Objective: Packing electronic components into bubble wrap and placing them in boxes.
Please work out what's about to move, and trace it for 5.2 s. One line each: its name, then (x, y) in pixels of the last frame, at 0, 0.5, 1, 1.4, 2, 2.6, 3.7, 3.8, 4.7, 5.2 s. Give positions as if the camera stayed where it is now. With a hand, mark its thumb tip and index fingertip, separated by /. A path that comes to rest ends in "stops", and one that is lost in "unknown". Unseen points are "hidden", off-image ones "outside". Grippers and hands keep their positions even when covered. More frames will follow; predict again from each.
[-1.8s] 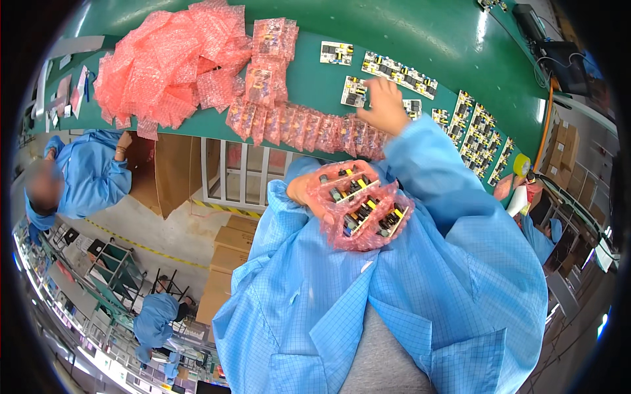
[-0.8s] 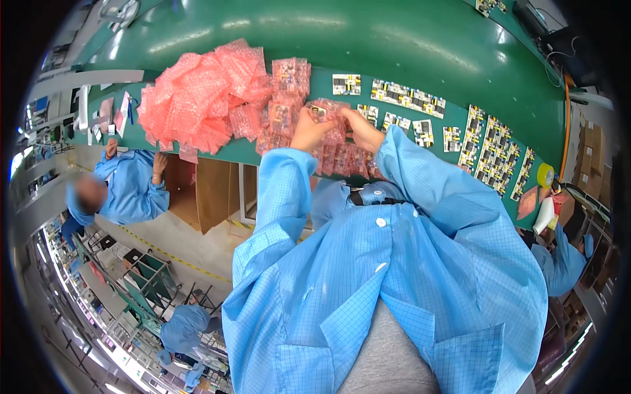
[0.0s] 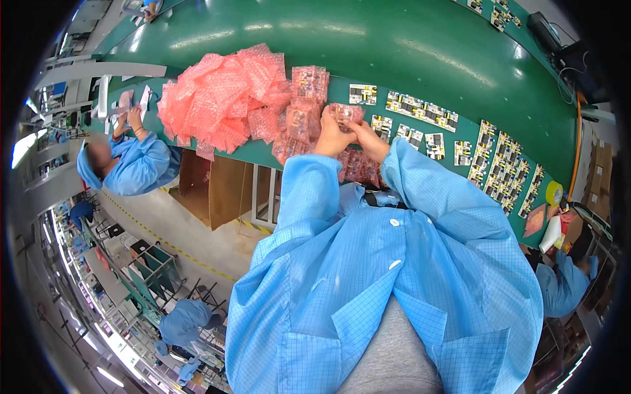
large open cardboard box: hidden hidden hidden hidden hidden hidden (482, 345) (480, 343) (480, 340) (405, 326)
left hand: (354, 132)/(326, 106) (311, 127)/(292, 117) (320, 120)/(295, 105) (345, 132)/(327, 108) (428, 313)/(464, 282) (439, 317)/(474, 322) (467, 301)/(454, 303) (466, 304)/(454, 306) (435, 326)/(447, 302) (355, 279)/(357, 260)
right hand: (347, 119)/(345, 120) (334, 119)/(340, 118) (334, 124)/(339, 118) (370, 173)/(378, 131) (429, 303)/(419, 265) (451, 327)/(460, 286) (449, 324)/(457, 333) (443, 321)/(451, 330) (455, 313)/(455, 308) (389, 287)/(387, 279)

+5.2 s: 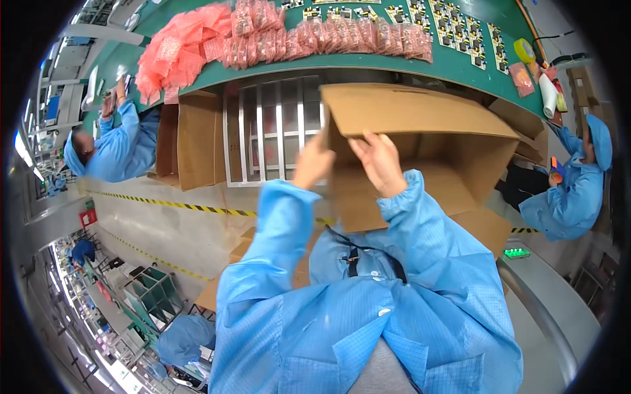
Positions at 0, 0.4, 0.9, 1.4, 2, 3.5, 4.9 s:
large open cardboard box: (414, 153) (279, 147) (266, 167) (275, 170) (274, 149) (261, 158) (261, 158)
flat cardboard sheet: hidden hidden hidden (538, 164) (498, 172) (270, 168) (272, 148)
left hand: (330, 154)/(325, 129) (222, 149)/(212, 144) (306, 222)/(298, 217) (307, 194)/(304, 194) (320, 169)/(309, 151) (302, 242)/(304, 236) (326, 179)/(319, 161)
right hand: (374, 136)/(367, 130) (397, 188)/(417, 180) (361, 172)/(374, 167) (308, 145)/(316, 134) (487, 168)/(488, 166) (264, 113)/(268, 114) (299, 141)/(304, 132)

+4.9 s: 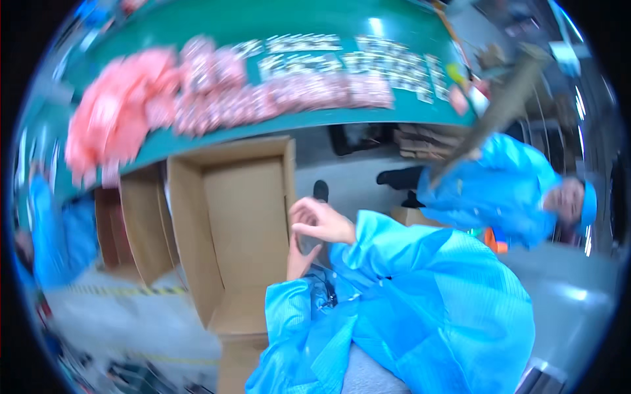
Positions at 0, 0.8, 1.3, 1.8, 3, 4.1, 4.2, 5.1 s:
folding cardboard divider grid: (493, 113) (372, 81) hidden hidden (246, 238) (247, 234) (246, 237) (236, 230)
left hand: (312, 246)/(296, 229) (403, 146)/(383, 128) (418, 232)/(272, 168) (264, 364)/(183, 379) (274, 284)/(280, 280) (244, 275)/(238, 274) (240, 274)/(233, 271) (215, 238)/(203, 233)
right hand: (301, 227)/(300, 215) (424, 162)/(428, 141) (423, 328)/(482, 204) outside/(106, 365) (250, 226)/(265, 230) (253, 183)/(250, 182) (260, 184)/(258, 182) (258, 174)/(264, 166)

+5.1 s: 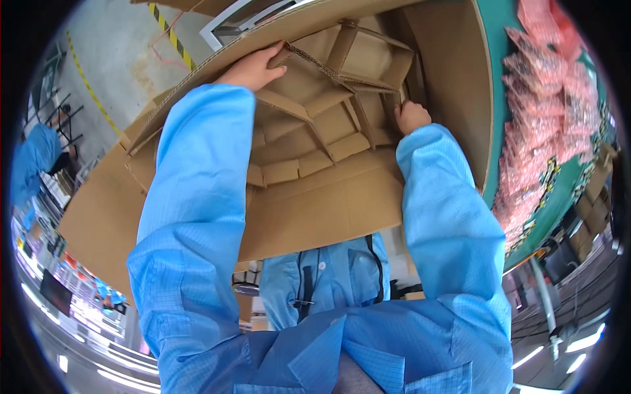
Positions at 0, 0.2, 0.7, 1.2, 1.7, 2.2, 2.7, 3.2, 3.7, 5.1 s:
folding cardboard divider grid: (315, 106) (303, 108) (293, 118) (306, 109) (296, 113) (296, 116) (301, 117) stops
left hand: (284, 68)/(282, 42) (282, 76)/(277, 54) (259, 163)/(243, 146) (254, 151)/(253, 146) (254, 155)/(253, 150) (245, 146)/(243, 142) (249, 144)/(243, 140) (257, 132)/(251, 128) (284, 123)/(284, 116) (294, 119)/(293, 114)
right hand: (397, 107)/(407, 111) (393, 93)/(403, 87) (397, 38)/(405, 36) (417, 44)/(426, 43) (282, 103)/(285, 79) (284, 92)/(296, 76) (300, 120)/(305, 113) (304, 119)/(310, 115) (300, 120)/(307, 117) (296, 120)/(303, 108)

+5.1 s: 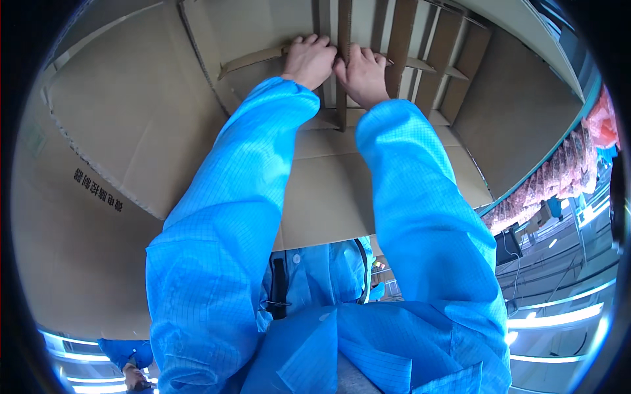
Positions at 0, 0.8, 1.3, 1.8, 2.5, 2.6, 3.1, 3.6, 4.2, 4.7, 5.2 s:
folding cardboard divider grid: (342, 55) (363, 51) (378, 56) (373, 54) (382, 56) (369, 54) (356, 50) (370, 54) (349, 55) (337, 15) (332, 13)
left hand: (329, 58)/(328, 52) (344, 67)/(348, 38) (334, 62)/(332, 29) (328, 56)/(326, 35) (335, 68)/(336, 35) (331, 73)/(335, 38) (326, 62)/(330, 35) (343, 75)/(345, 24) (274, 78)/(239, 46) (258, 59)/(210, 37) (252, 49)/(208, 29)
right hand: (336, 61)/(347, 50) (378, 66)/(391, 50) (434, 71)/(445, 67) (419, 70)/(426, 57) (421, 72)/(435, 58) (402, 77)/(412, 58) (356, 66)/(353, 46) (420, 59)/(439, 55) (406, 78)/(418, 73) (257, 2)/outside (252, 7)/outside

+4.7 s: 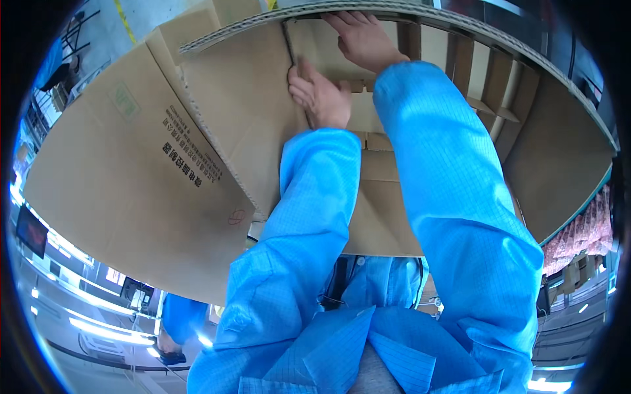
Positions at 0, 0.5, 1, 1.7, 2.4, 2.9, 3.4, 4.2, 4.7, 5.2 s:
folding cardboard divider grid: (409, 57) (406, 56) (403, 48) (422, 54) (463, 84) (457, 110) (467, 136) (414, 69) (410, 70) (391, 64)
left hand: (341, 86)/(301, 60) (337, 77)/(300, 54) (328, 60)/(298, 39) (331, 48)/(305, 24) (328, 52)/(315, 34) (489, 116)/(488, 101) (362, 85)/(359, 77) (322, 62)/(300, 46) (328, 53)/(294, 33) (302, 58)/(274, 36)
right hand: (342, 36)/(327, 12) (337, 39)/(331, 24) (331, 37)/(312, 18) (319, 31)/(315, 23) (337, 41)/(333, 30) (580, 101)/(581, 88) (379, 26)/(377, 13) (356, 42)/(347, 32) (354, 43)/(358, 44) (333, 37)/(336, 34)

